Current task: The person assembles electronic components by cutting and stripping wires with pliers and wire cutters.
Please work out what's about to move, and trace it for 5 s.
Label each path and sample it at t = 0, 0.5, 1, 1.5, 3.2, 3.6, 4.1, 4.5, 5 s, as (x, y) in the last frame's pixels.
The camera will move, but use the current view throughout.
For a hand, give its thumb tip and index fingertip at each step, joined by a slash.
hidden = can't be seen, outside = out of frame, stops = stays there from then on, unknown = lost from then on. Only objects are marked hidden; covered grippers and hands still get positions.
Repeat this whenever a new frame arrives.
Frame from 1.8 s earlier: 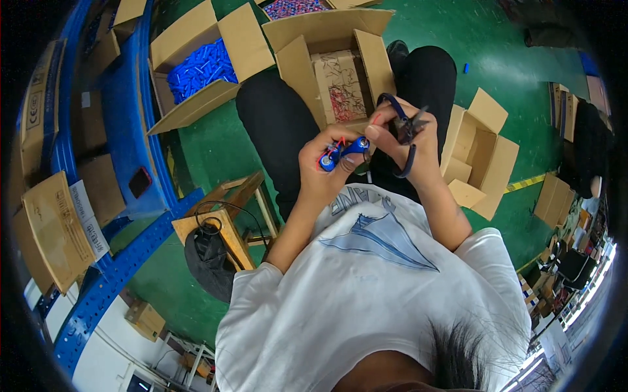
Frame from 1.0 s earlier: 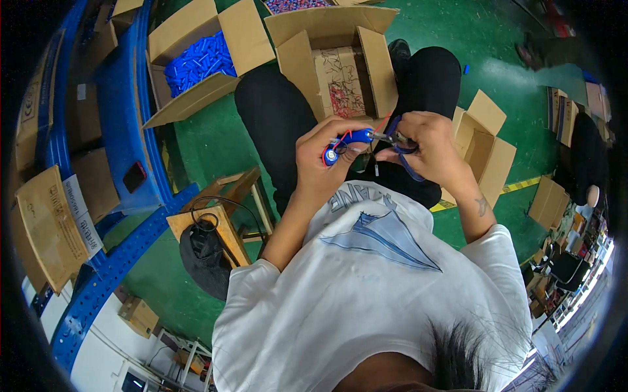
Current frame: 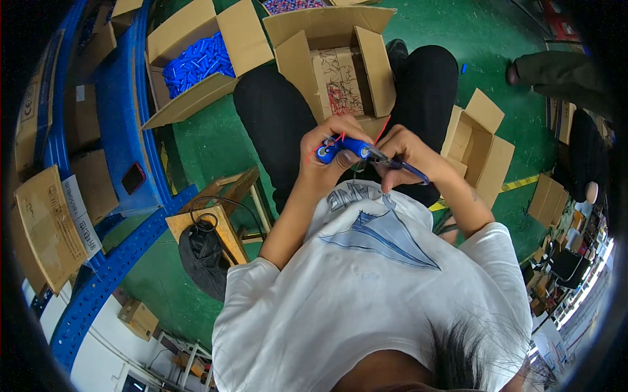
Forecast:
blue-handled wire cutters: (391, 163) (397, 121) (377, 115) (381, 137) (365, 123) (340, 122) (387, 137) (375, 139) (401, 130)
blue cylindrical battery: (356, 147) (324, 119) (333, 114) (337, 113) (207, 76) hidden hidden hidden hidden
blue cylindrical battery: (325, 152) (305, 134) (310, 137) (309, 135) (198, 92) (325, 135) (335, 144) (341, 146) (344, 146)
left hand: (364, 155)/(361, 139) (323, 112)/(331, 102) (338, 117)/(334, 107) (336, 120)/(338, 109) (198, 60)/(197, 44) (356, 125)/(339, 86) (365, 138)/(355, 112) (368, 139)/(355, 100) (371, 144)/(365, 103)
right hand: (378, 194)/(399, 170) (376, 140)/(396, 125) (369, 132)/(391, 114) (363, 152)/(382, 149) (349, 125)/(365, 117) (338, 131)/(351, 118) (362, 145)/(364, 131) (363, 145)/(367, 127) (371, 137)/(376, 127)

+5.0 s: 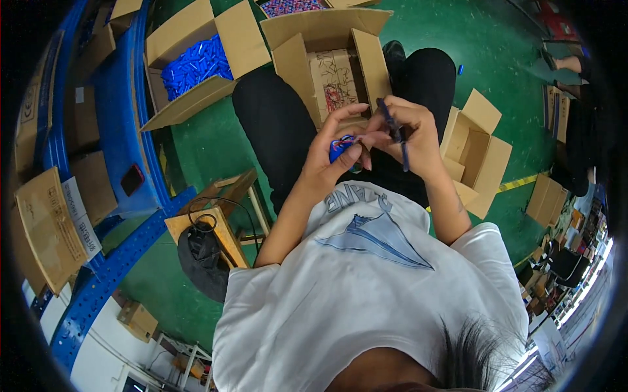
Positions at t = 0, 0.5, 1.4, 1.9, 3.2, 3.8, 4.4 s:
blue-handled wire cutters: (395, 131) (380, 149) (404, 140) (408, 133) (381, 137) (385, 150) (386, 158)
blue cylindrical battery: (339, 148) (338, 148) (348, 140) (352, 142) (347, 138) (352, 142) (352, 145)
left hand: (366, 146)/(361, 106) (362, 147)/(358, 107) (358, 148)/(356, 134) (354, 149)/(351, 135) (348, 140)/(349, 129) (350, 144)/(352, 135) (341, 150)/(349, 137)
right hand: (366, 139)/(371, 129) (368, 159)/(365, 141) (370, 145)/(370, 128) (382, 134)/(389, 130) (372, 157)/(392, 136) (371, 167)/(388, 148) (374, 192)/(388, 176)

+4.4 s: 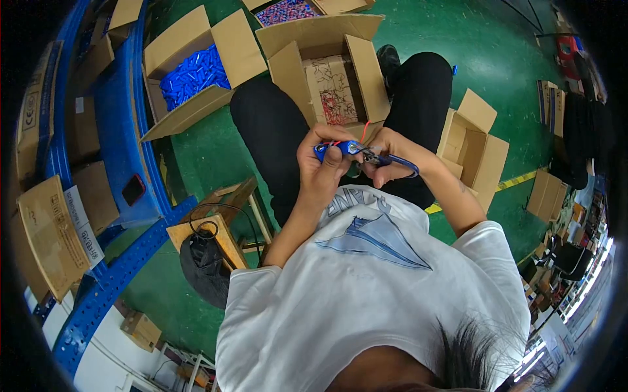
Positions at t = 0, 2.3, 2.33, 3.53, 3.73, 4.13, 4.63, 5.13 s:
blue-handled wire cutters: (381, 160) (387, 136) (383, 134) (385, 134) (379, 133) (387, 137) (381, 139) (380, 137)
blue cylindrical battery: (346, 148) (342, 132) (340, 131) (335, 125) (337, 122) (335, 127) (342, 133) (340, 130)
left hand: (335, 153)/(344, 141) (340, 140)/(343, 128) (339, 138)/(341, 126) (335, 128)/(335, 122) (339, 126)/(336, 118) (333, 132)/(335, 123) (342, 136)/(341, 124) (339, 133)/(340, 123)
right hand: (370, 193)/(384, 177) (368, 161)/(389, 139) (368, 159)/(389, 138) (370, 152)/(391, 135) (367, 152)/(392, 134) (374, 157)/(400, 139) (371, 156)/(395, 141) (368, 153)/(394, 139)

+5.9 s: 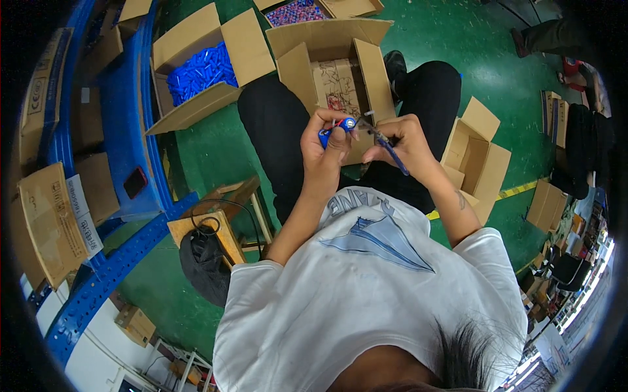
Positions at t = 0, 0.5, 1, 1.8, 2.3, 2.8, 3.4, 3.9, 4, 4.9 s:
blue-handled wire cutters: (383, 141) (380, 135) (377, 131) (400, 127) (399, 110) (390, 120) (409, 139) (418, 131) (419, 129) (379, 136)
blue cylindrical battery: (325, 138) (320, 138) (322, 141) (164, 106) (303, 107) (336, 130) (343, 120) (353, 133) (359, 138) (340, 130)
left hand: (341, 128)/(345, 122) (344, 121)/(343, 116) (348, 124)/(346, 117) (170, 85)/(171, 79) (313, 101)/(314, 79) (350, 129)/(338, 102) (347, 127)/(350, 113) (356, 135)/(358, 123) (360, 142)/(361, 128) (342, 131)/(349, 124)
right hand: (361, 164)/(382, 148) (366, 152)/(388, 135) (365, 147)/(390, 134) (384, 137)/(408, 130) (370, 121)/(388, 120) (357, 123)/(365, 120) (373, 132)/(381, 123) (378, 124)/(389, 117) (379, 121)/(390, 115) (371, 151)/(390, 136)

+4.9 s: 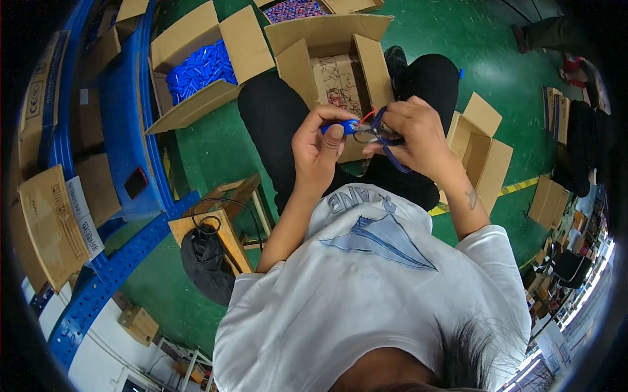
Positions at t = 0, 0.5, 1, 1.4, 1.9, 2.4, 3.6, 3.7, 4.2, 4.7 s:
blue-handled wire cutters: (381, 133) (382, 139) (385, 150) (383, 145) (382, 137) (403, 128) (384, 129) (383, 133) (392, 161) (394, 173)
blue cylindrical battery: (341, 127) (342, 132) (344, 137) (342, 129) (340, 127) (345, 114) (339, 124) (340, 130) (348, 165) (354, 175)
left hand: (343, 128)/(349, 122) (342, 131)/(350, 123) (350, 148)/(354, 128) (341, 137)/(354, 125) (342, 132)/(351, 119) (342, 122)/(353, 107) (350, 126)/(352, 110) (351, 133)/(352, 116) (353, 173)/(348, 150) (361, 185)/(356, 159)
right hand: (373, 149)/(392, 133) (372, 156)/(391, 138) (366, 174)/(393, 150) (365, 172)/(387, 146) (367, 158)/(393, 141) (379, 162)/(394, 145) (371, 152)/(394, 133) (372, 155)/(394, 136) (376, 182)/(400, 160) (378, 195)/(405, 173)

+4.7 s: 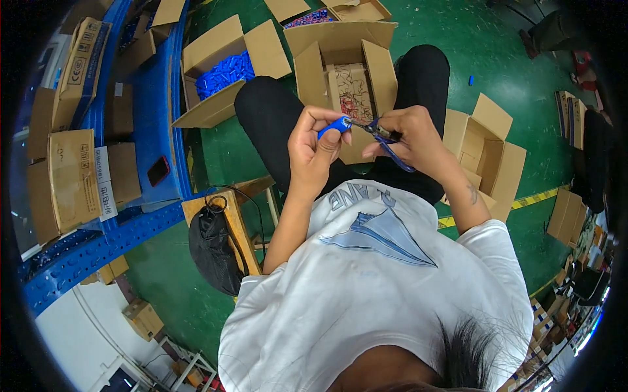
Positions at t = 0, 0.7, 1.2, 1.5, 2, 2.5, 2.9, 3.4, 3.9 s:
blue-handled wire cutters: (381, 135) (379, 101) (358, 76) (350, 102) (359, 93) (346, 100) (348, 84) (389, 28) (378, 79)
blue cylindrical battery: (336, 126) (227, 105) hidden hidden hidden hidden hidden hidden hidden
bunch of blue batteries with wires: hidden hidden hidden (323, 26) (323, 26) (317, 22) (309, 3) outside (358, 84)
left hand: (338, 130)/(339, 117) (206, 110)/(226, 94) (189, 81)/(185, 75) (263, 30)/(267, 27) (323, 25)/(327, 17) (314, 22)/(314, 21) (308, 3)/(306, 2) outside (353, 62)/(353, 60)
right hand: (366, 156)/(393, 137) (372, 109)/(391, 99) (350, 85)/(368, 75) (356, 92)/(343, 100) (349, 92)/(347, 97) (336, 90)/(335, 103) (339, 71)/(338, 85) (381, 16)/(379, 37) (364, 72)/(349, 60)

